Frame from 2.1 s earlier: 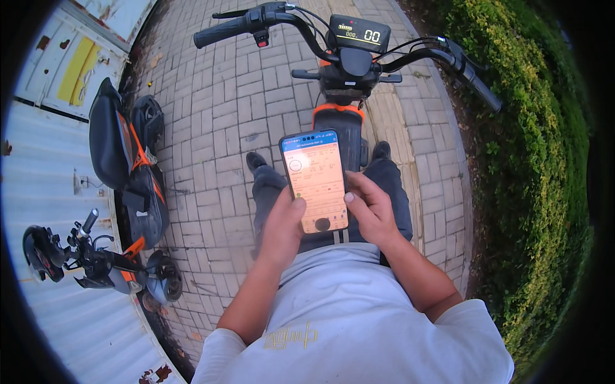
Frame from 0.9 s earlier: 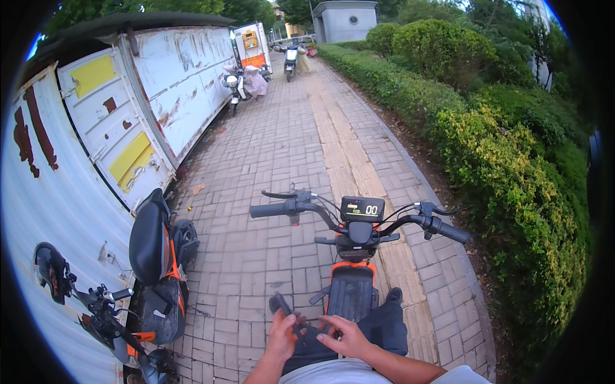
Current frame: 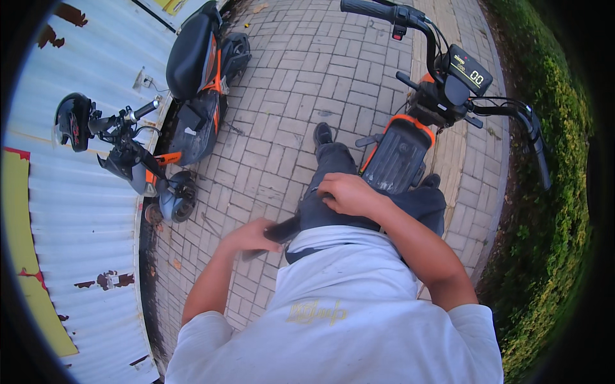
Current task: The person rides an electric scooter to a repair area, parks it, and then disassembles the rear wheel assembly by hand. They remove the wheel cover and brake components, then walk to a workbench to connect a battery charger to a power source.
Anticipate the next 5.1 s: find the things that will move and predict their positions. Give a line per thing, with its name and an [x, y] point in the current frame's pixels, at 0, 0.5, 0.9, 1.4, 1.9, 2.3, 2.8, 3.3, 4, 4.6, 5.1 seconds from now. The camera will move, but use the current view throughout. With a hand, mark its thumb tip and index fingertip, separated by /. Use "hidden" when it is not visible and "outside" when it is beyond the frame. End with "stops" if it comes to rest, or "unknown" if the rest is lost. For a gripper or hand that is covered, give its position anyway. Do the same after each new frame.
black smartphone: [275, 235] [291, 213] hidden hidden hidden hidden hidden hidden hidden hidden hidden
orange and black electric scooter with backrest: [407, 132] [407, 132] [407, 132] [407, 132] [410, 137] [412, 135] [412, 135] [412, 135] [413, 134] [418, 119] [432, 78]
left hand: [281, 249]/[279, 229] [307, 210]/[297, 201] [297, 207]/[295, 187] [306, 199]/[308, 187] [313, 90]/[313, 72] [369, 5]/[354, 18] [366, 6]/[351, 17] [369, 5]/[357, 10] [367, 6]/[356, 14] outside/[361, 9] outside
right hand: [329, 201]/[323, 195] [333, 193]/[330, 185] [344, 184]/[342, 176] [447, 157]/[449, 146] [518, 158]/[526, 153] [521, 153]/[527, 150] [528, 153]/[532, 153] [523, 156]/[529, 149] [532, 144]/[542, 132] [535, 114]/[537, 112] [525, 51]/[527, 49]

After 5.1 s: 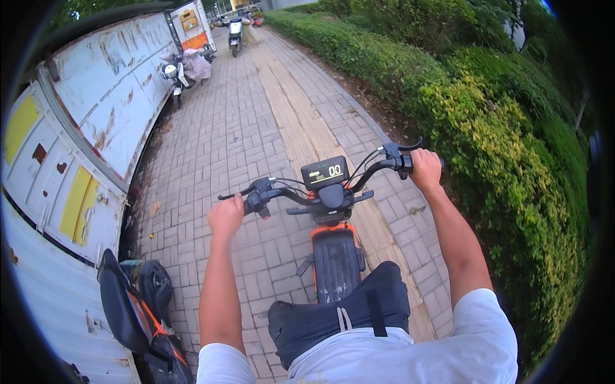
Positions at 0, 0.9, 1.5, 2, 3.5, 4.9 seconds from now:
orange and black electric scooter with backrest: [333, 238] [284, 77] [267, 55] [266, 51] [272, 53] [270, 61]
left hand: [237, 194]/[236, 206] [242, 76]/[239, 85] [234, 51]/[231, 57] [226, 46]/[223, 49] [253, 35]/[253, 35] [249, 37]/[247, 37]
right hand: [413, 161]/[415, 159] [318, 51]/[318, 49] [291, 41]/[290, 38] [274, 36]/[275, 34] [266, 23]/[268, 23] [269, 22]/[271, 22]

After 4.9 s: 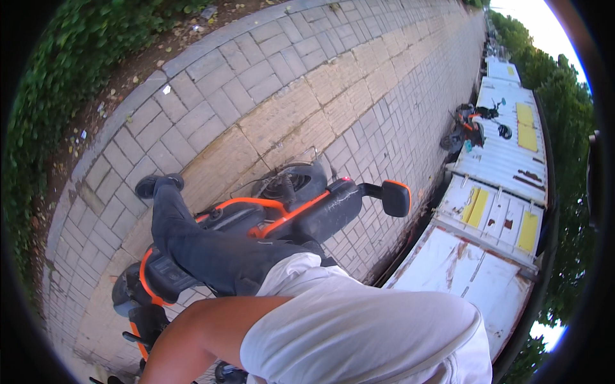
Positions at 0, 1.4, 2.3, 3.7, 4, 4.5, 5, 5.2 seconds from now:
orange and black electric scooter with backrest: [207, 240] [204, 256] outside [84, 295] [73, 341] hidden hidden hidden
left hand: [203, 382]/outside outside outside unknown
right hand: outside outside [84, 343]/[86, 372] unknown

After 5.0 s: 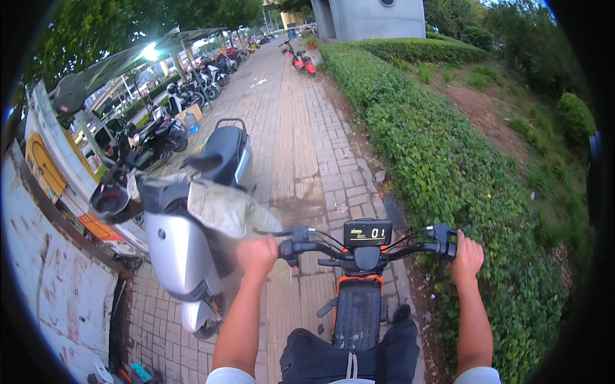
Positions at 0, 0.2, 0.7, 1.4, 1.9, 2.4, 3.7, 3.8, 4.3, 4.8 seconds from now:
orange and black electric scooter with backrest: [359, 290] [354, 227] [323, 125] [293, 99] [278, 89] [266, 83] [261, 78] stops
left hand: [271, 236]/[267, 247] [278, 192]/[275, 202] [279, 119]/[276, 122] [281, 89]/[279, 91] [270, 85]/[268, 85] [258, 82]/[256, 83] [253, 79]/[250, 81] [253, 79]/[251, 81] [246, 72]/[245, 73] [240, 74]/[240, 77]
right hand: [457, 250]/[461, 231] [433, 188]/[431, 162] [365, 97]/[359, 87] [315, 71]/[310, 66] [295, 66]/[291, 62] [280, 65]/[277, 62] [272, 66]/[271, 63] [272, 66]/[271, 63] [274, 64]/[272, 61] [248, 74]/[248, 75]

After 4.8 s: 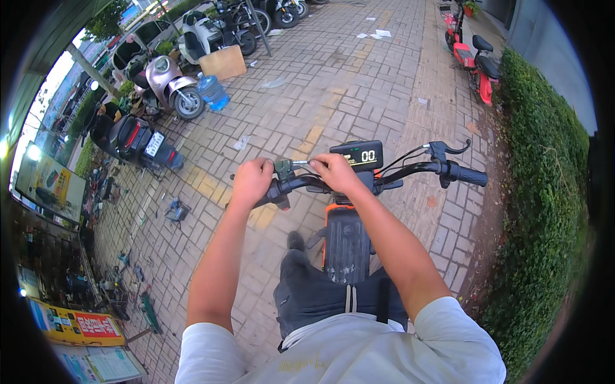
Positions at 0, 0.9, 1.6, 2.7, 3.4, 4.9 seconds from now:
orange and black electric scooter with backrest: [346, 219] [345, 213] [320, 228] [339, 240] [345, 248] [324, 208]
left hand: [270, 162]/[268, 168] [266, 157]/[265, 158] [309, 246]/[317, 247] [353, 237]/[358, 242] [351, 218]/[357, 221] [331, 198]/[336, 191]
right hand: [312, 165]/[312, 165] [315, 166]/[319, 171] [377, 147]/[372, 155] [392, 139]/[405, 141] [398, 122]/[408, 133] [331, 181]/[326, 183]

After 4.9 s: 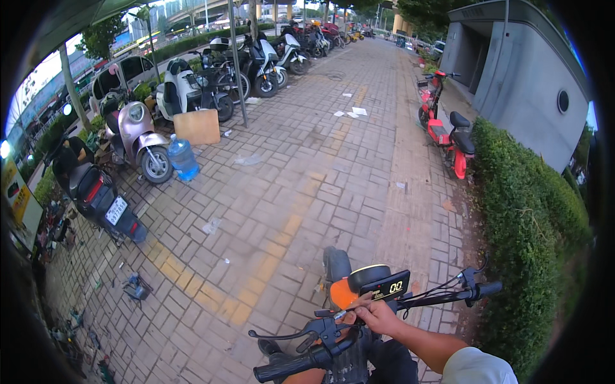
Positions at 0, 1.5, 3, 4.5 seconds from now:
orange and black electric scooter with backrest: [351, 338] [361, 337] [322, 250] [325, 249]
left hand: [348, 321]/[352, 312] [246, 334]/[256, 327] [259, 240]/[255, 233] [389, 139]/[387, 137]
right hand: [357, 311]/[349, 311] [477, 296]/[483, 283] [434, 182]/[431, 196] [166, 292]/[163, 292]

